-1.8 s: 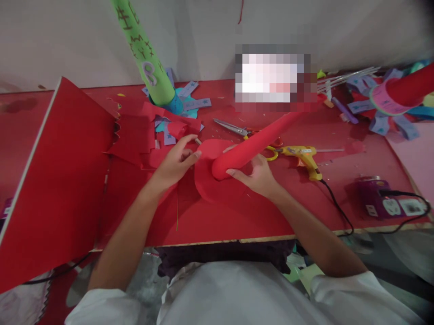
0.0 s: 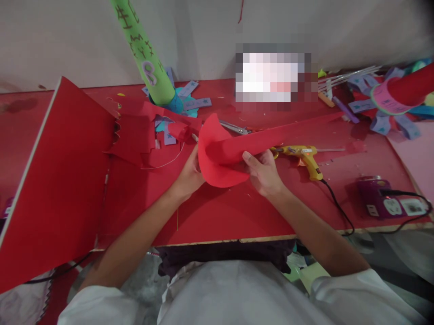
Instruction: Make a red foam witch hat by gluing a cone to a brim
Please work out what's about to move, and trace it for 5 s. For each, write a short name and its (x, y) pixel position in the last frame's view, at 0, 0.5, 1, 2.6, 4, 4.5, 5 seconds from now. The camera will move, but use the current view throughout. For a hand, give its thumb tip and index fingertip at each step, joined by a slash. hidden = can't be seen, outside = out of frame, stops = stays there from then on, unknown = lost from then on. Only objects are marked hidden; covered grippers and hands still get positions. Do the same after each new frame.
red foam cone: (261, 142) (263, 139) (253, 143) (261, 146) (249, 145) (257, 144) (255, 145)
red foam ring brim: (214, 155) (213, 157) (219, 151) (233, 158) (223, 151) (219, 152) (220, 154)
left hand: (221, 168)/(215, 136) (219, 165)/(218, 154) (221, 169)/(208, 137) (219, 170)/(218, 174) (221, 166)/(215, 168) (221, 166)/(215, 164) (223, 167)/(218, 167)
right hand: (242, 153)/(242, 140) (246, 150)/(250, 141) (245, 151)/(245, 149) (259, 152)/(248, 131) (252, 144)/(247, 144) (261, 146)/(257, 135) (256, 146)/(256, 136)

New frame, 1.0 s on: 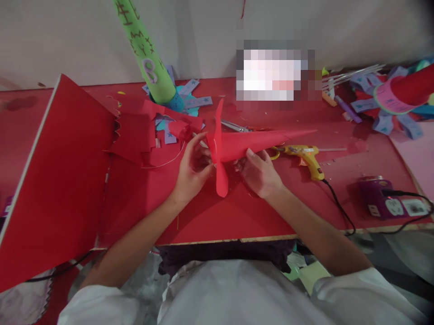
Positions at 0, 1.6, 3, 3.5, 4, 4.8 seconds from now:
red foam cone: (254, 142) (263, 146) (251, 144) (259, 144) stops
red foam ring brim: (220, 150) (234, 157) (224, 150) (221, 151) (221, 153) (219, 143)
left hand: (222, 168)/(209, 136) (220, 169)/(219, 173) (222, 165)/(216, 167) (222, 165)/(217, 164) (224, 166)/(219, 167) (216, 167)/(220, 168)
right hand: (247, 150)/(246, 148) (262, 152)/(250, 130) (253, 143)/(249, 143) (263, 145)/(259, 134) (258, 146)/(258, 135) (265, 145)/(256, 133)

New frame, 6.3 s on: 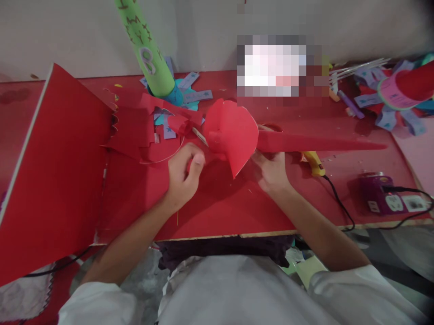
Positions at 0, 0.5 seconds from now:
red foam cone: (285, 142) (287, 152)
red foam ring brim: (232, 135) (220, 139)
left hand: (205, 157)/(203, 166) (220, 171)/(212, 182)

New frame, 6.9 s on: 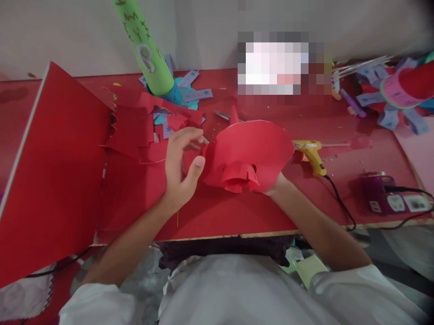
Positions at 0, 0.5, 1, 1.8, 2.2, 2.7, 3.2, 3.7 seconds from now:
red foam cone: hidden hidden (297, 116) (250, 130) (242, 130) (255, 128) (251, 132) (219, 114)
red foam ring brim: hidden (238, 161) (222, 173) (226, 170) (225, 173) (225, 171) (229, 174) (224, 173)
left hand: (203, 161)/(206, 138) (223, 167)/(216, 138) unknown

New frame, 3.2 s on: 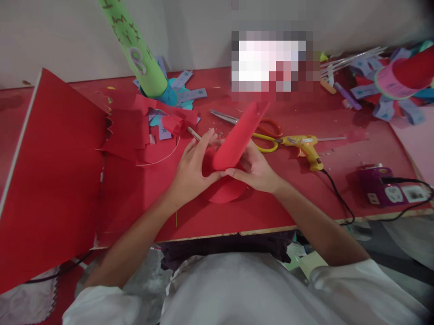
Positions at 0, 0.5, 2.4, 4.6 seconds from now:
red foam cone: (244, 129) (212, 113) (210, 113) hidden
red foam ring brim: (224, 172) (219, 172) (214, 167) (222, 176)
left hand: (230, 174)/(217, 131) (225, 165)/(214, 137) (187, 154)/(197, 120) unknown
right hand: (226, 172)/(226, 144) (226, 160)/(224, 149) (234, 155)/(226, 143) (236, 158)/(227, 153)

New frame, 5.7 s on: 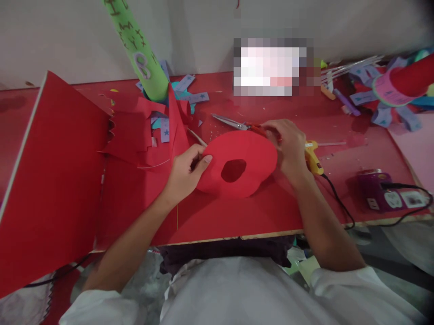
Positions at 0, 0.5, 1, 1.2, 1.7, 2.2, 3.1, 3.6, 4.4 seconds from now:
red foam ring brim: (235, 165) (235, 158) (234, 76) outside outside (250, 45) (260, 84) stops
scissors with yellow and red handles: (250, 128) (267, 127) (250, 141) (239, 146) (235, 158) (249, 160) (252, 156) stops
left hand: (213, 156)/(207, 163) (202, 150)/(198, 157) (170, 87)/(169, 104) (149, 16)/(146, 53) outside/(133, 32) (189, 29)/(181, 68) (220, 70)/(189, 104) (221, 71)/(189, 106) (218, 66)/(187, 105)
right hand: (264, 131)/(258, 131) (260, 141)/(257, 139) (251, 140)/(251, 133) (242, 146)/(244, 136) (220, 173)/(237, 165) (248, 170)/(233, 171) (246, 174)/(240, 175) (247, 175)/(241, 174) (249, 176)/(238, 176)

